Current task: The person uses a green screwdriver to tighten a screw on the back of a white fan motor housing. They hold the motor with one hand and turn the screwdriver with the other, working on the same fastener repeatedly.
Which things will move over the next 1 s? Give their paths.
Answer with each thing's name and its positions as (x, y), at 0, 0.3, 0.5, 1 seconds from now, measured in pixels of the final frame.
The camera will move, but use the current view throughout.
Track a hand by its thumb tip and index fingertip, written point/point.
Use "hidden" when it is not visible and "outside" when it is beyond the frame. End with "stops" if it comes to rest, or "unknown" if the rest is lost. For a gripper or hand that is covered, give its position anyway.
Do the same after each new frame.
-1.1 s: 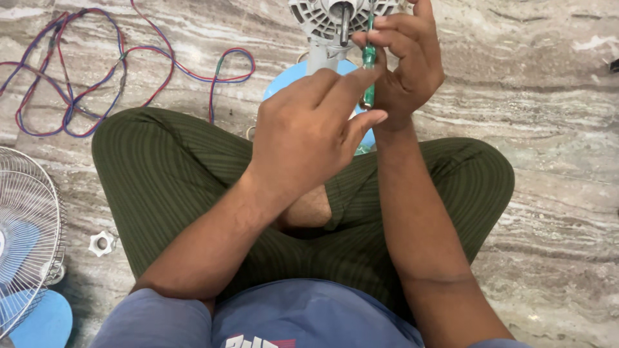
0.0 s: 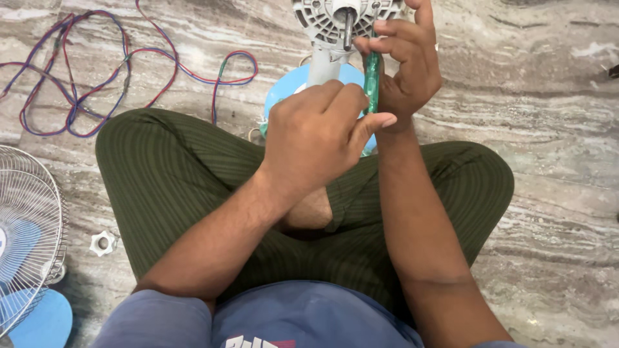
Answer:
left hand: (392, 117)/(360, 108) (382, 117)/(374, 97) (379, 112)/(342, 113) (374, 119)/(368, 102)
right hand: (348, 38)/(375, 39) (359, 37)/(369, 33) (351, 40)/(379, 40) (370, 42)/(368, 38)

